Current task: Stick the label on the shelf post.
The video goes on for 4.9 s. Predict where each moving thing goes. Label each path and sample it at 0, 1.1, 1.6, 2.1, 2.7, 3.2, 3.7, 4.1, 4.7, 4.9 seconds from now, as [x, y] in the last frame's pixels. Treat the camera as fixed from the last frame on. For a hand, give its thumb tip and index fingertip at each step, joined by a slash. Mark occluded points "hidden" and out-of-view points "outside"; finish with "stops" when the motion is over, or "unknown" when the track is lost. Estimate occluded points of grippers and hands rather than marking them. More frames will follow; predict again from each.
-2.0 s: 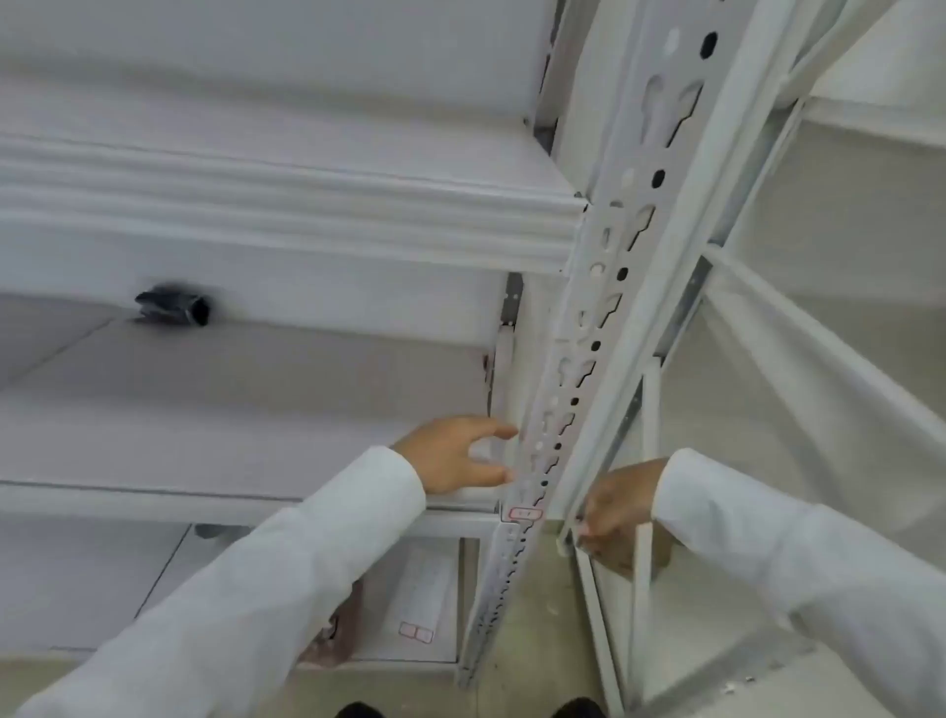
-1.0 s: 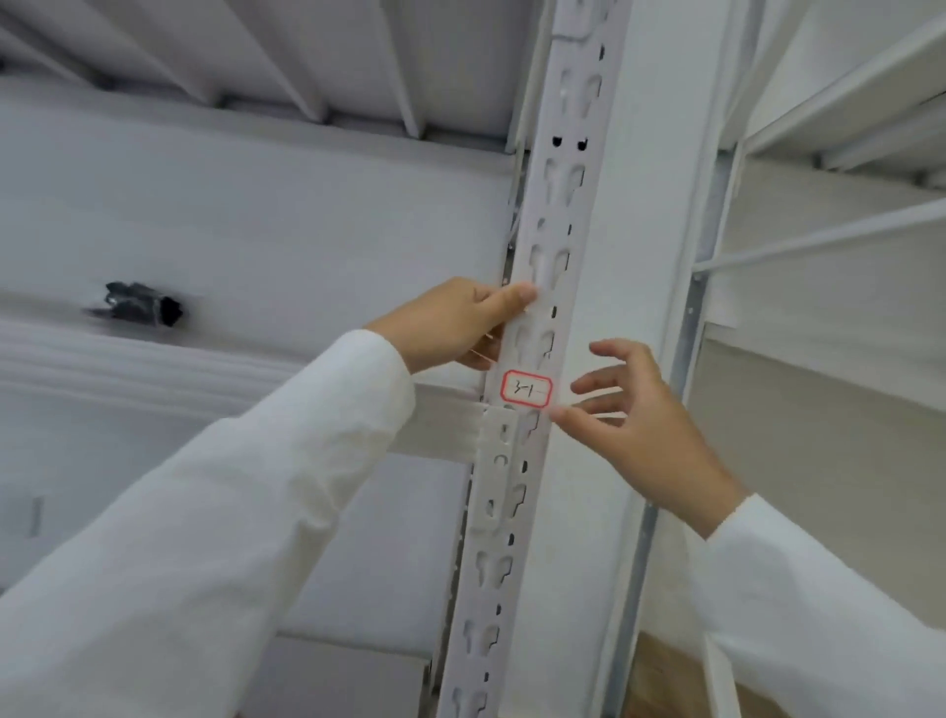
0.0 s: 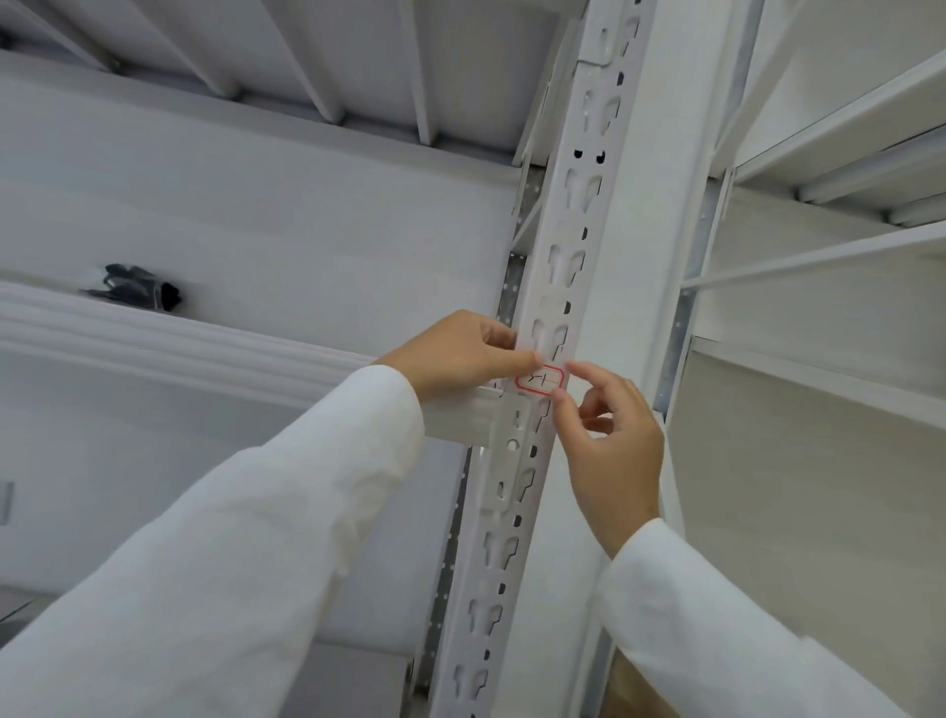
left hand: [546, 357]/[529, 382] [534, 393]/[538, 369] [540, 391]/[546, 366] [537, 394]/[544, 369] [537, 394]/[540, 368] [538, 388]/[542, 368] [538, 391]/[538, 367] [539, 391]/[545, 373] [535, 387]/[539, 371] [533, 390]/[537, 375]
right hand: [555, 387]/[557, 361] [529, 425]/[526, 430] [558, 397]/[550, 371] [572, 391]/[562, 377] [558, 410]/[555, 413] [560, 382]/[553, 375] [569, 379]/[556, 366] [553, 375]/[554, 377] [552, 375]/[550, 376] [562, 364]/[562, 378]

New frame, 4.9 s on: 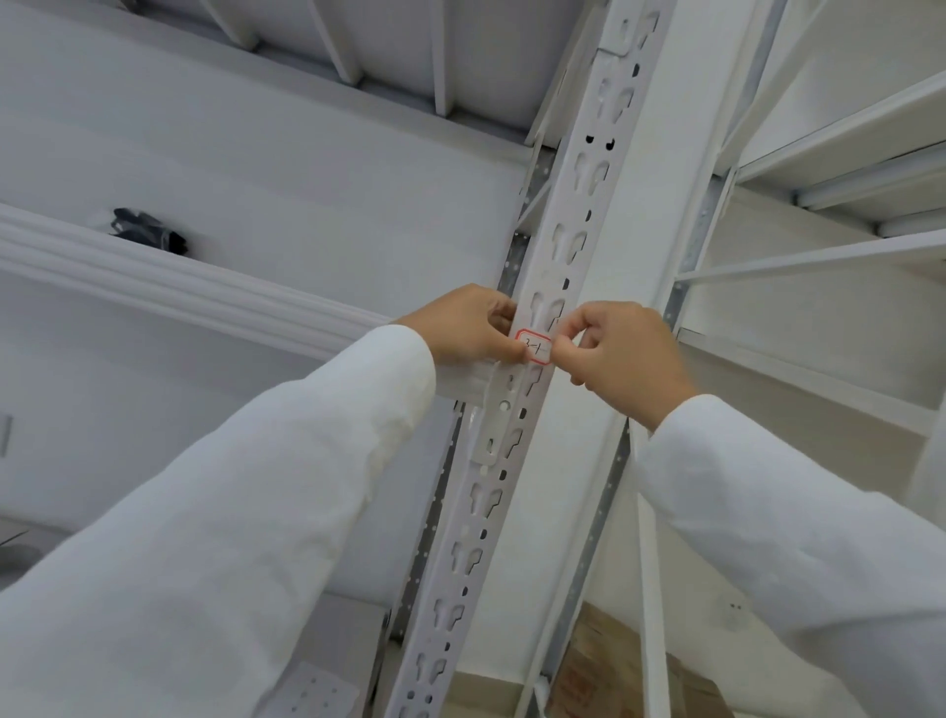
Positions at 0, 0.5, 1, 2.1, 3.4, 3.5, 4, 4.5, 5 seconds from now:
right hand: [557, 334]/[556, 346] [527, 378]/[529, 386] [556, 340]/[556, 342] [551, 346]/[555, 335] [564, 319]/[568, 335] [558, 330]/[563, 343] [560, 336]/[559, 348] [555, 331]/[558, 344] [571, 323]/[565, 339]

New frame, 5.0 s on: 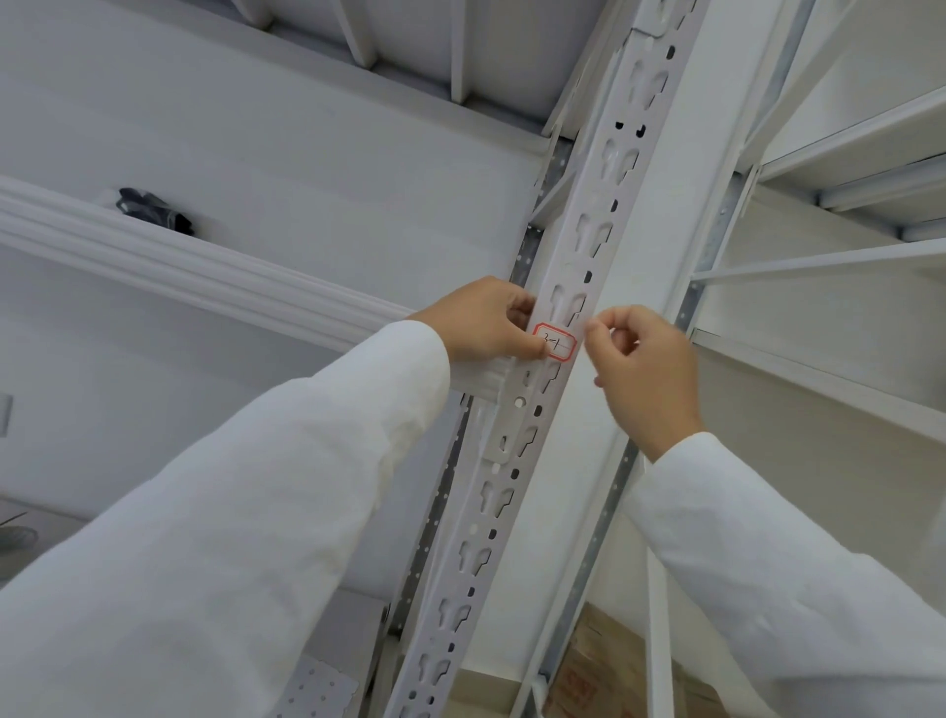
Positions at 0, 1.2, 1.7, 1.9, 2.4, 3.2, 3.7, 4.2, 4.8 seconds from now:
left hand: [548, 354]/[553, 338] [558, 355]/[557, 337] [575, 346]/[558, 341] [576, 337]/[549, 339] [569, 332]/[525, 334] [574, 332]/[527, 334] [573, 333]/[527, 335] [576, 336]/[534, 337] [572, 349]/[553, 333]
right hand: [591, 319]/[585, 335] [568, 340]/[573, 344] [572, 339]/[574, 355] [572, 338]/[573, 356] [571, 337]/[575, 354] [570, 345]/[568, 364] [566, 345]/[565, 369] [575, 350]/[572, 365] [559, 342]/[558, 365]

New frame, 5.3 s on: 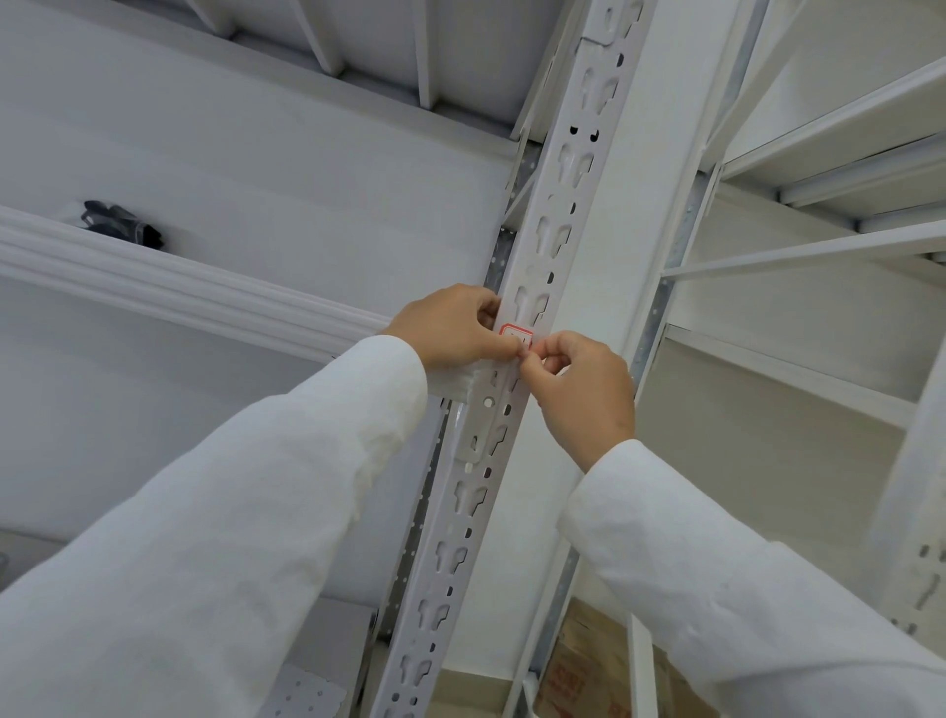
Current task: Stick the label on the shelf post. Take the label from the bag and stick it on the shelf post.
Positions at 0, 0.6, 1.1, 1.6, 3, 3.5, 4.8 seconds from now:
small torn label scrap: hidden hidden hidden hidden hidden [368, 523] [94, 630]
left hand: [526, 348]/[511, 337] [532, 344]/[514, 340] [535, 338]/[515, 341] [525, 340]/[518, 340] [519, 338]/[513, 340] [396, 426]/[430, 390] [54, 600]/[68, 587]
right hand: [529, 349]/[529, 367] [528, 332]/[530, 348] [524, 356]/[525, 366] [539, 331]/[542, 325] [514, 374]/[517, 386] [367, 518]/[373, 526] [116, 620]/[125, 623]

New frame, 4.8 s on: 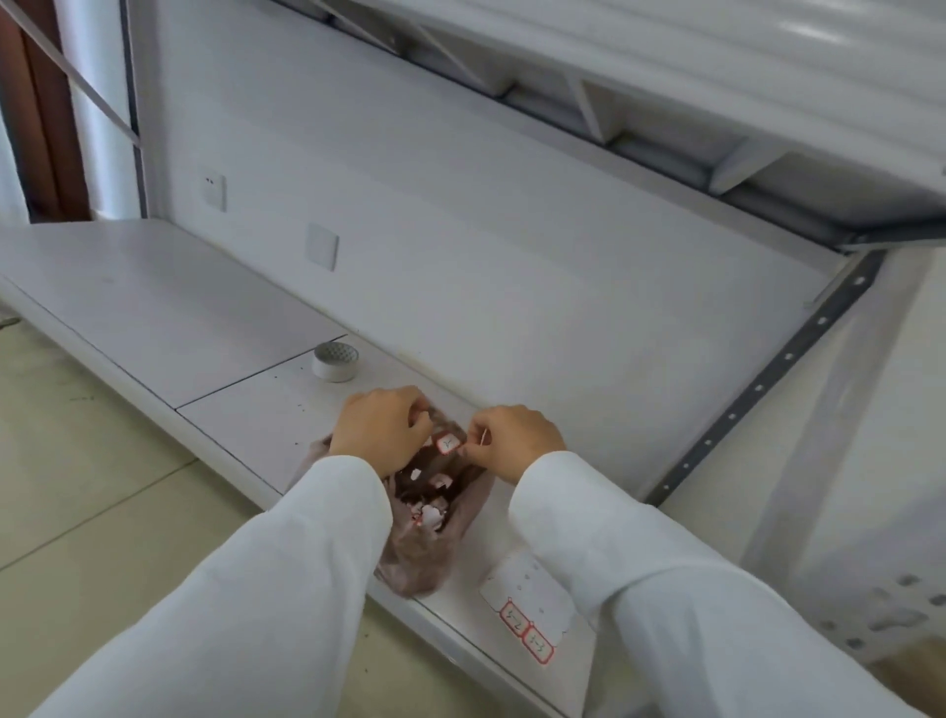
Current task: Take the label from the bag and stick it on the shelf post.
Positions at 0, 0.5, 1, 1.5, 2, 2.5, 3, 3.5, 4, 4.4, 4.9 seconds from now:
left hand: [424, 406]/[429, 397] [826, 349]/[778, 380] outside outside outside outside outside outside outside outside outside
right hand: [466, 441]/[470, 445] [843, 360]/[830, 388] outside outside outside outside outside outside outside outside outside

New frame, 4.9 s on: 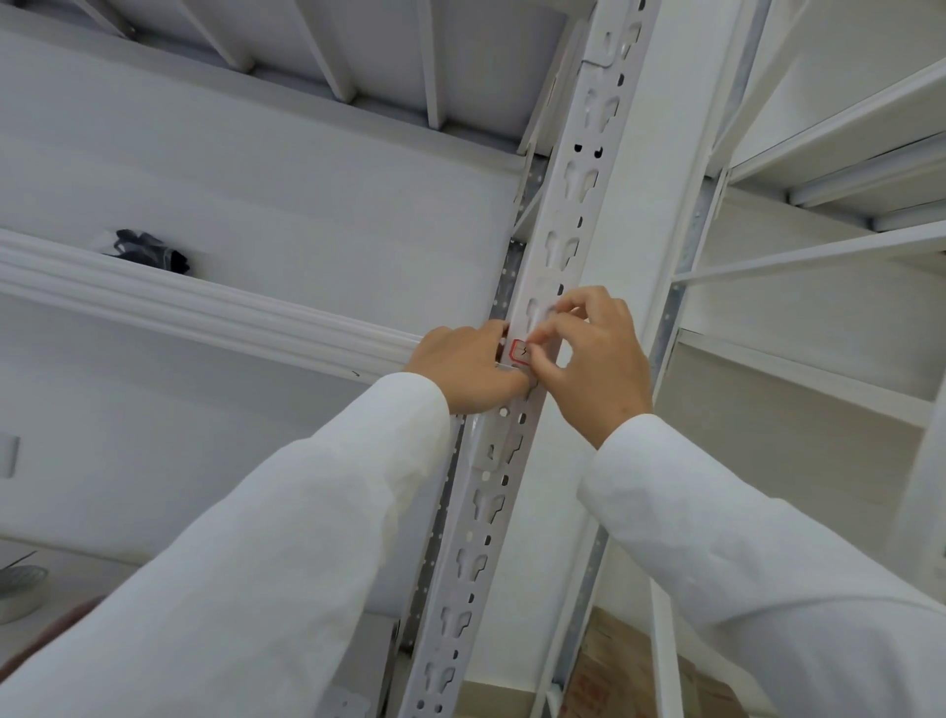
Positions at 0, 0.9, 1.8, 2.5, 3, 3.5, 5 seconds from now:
red-bordered white label: [520, 351] [507, 354] [528, 349] [530, 357] [536, 351] stops
right hand: [532, 340]/[534, 343] [521, 344]/[512, 332] [531, 323]/[538, 323] [532, 347]/[534, 362] [540, 353]/[548, 363] [528, 360]/[532, 366] [538, 369]/[537, 379]

